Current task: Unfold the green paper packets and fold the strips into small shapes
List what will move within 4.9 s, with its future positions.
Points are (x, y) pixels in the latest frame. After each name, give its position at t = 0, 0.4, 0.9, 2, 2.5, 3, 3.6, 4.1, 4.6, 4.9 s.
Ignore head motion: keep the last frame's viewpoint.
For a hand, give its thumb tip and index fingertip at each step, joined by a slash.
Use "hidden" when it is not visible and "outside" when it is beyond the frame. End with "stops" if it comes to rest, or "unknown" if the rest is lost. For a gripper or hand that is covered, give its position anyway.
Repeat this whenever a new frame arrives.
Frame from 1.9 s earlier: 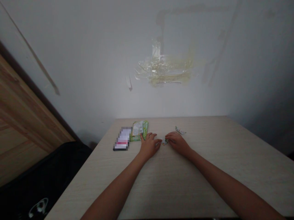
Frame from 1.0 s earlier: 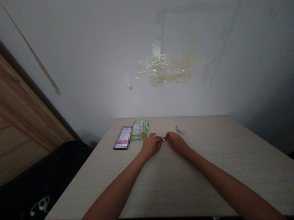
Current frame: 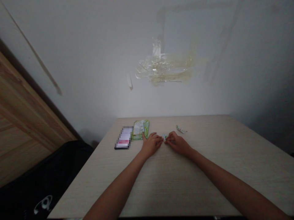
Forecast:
right hand: (168, 142)/(169, 139) (169, 140)/(168, 137) (167, 137)/(168, 137) (168, 136)/(167, 133) (168, 138)/(166, 134) (169, 141)/(166, 135) (169, 143)/(166, 140) (169, 141)/(167, 138) (168, 138)/(168, 138) (168, 138)/(168, 137)

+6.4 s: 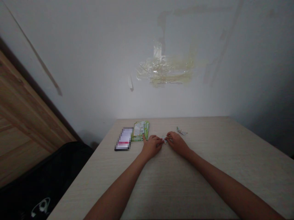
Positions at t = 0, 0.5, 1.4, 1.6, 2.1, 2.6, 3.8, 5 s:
left hand: (162, 145)/(165, 143) (162, 145)/(165, 142) (161, 141)/(160, 139) (161, 143)/(159, 141) (161, 141)/(160, 142) (162, 141)/(162, 138) (162, 142)/(160, 143) (162, 141)/(163, 138)

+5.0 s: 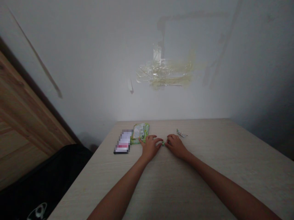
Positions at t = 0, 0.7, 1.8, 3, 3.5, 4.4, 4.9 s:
left hand: (162, 144)/(163, 140) (162, 146)/(163, 143) (162, 148)/(162, 147) stops
right hand: (166, 143)/(167, 142) (167, 144)/(165, 144) stops

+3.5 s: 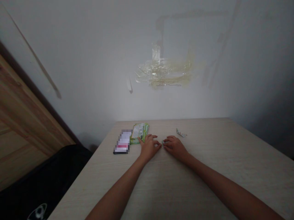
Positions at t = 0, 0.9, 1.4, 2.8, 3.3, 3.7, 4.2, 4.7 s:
right hand: (165, 146)/(162, 146) (167, 146)/(163, 144) (167, 146)/(163, 145) (166, 142)/(163, 140) (169, 142)/(166, 136) (168, 143)/(164, 141) stops

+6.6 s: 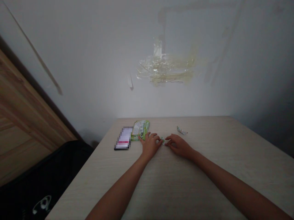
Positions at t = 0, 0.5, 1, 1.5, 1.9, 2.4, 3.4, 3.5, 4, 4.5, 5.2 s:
right hand: (169, 145)/(166, 145) (168, 143)/(167, 141) (167, 140)/(168, 139) (167, 137)/(168, 136) (169, 141)/(167, 139) (169, 144)/(167, 140) (168, 147)/(166, 144) (168, 148)/(166, 144) (168, 147)/(167, 143) (168, 143)/(167, 142) (170, 138)/(169, 137)

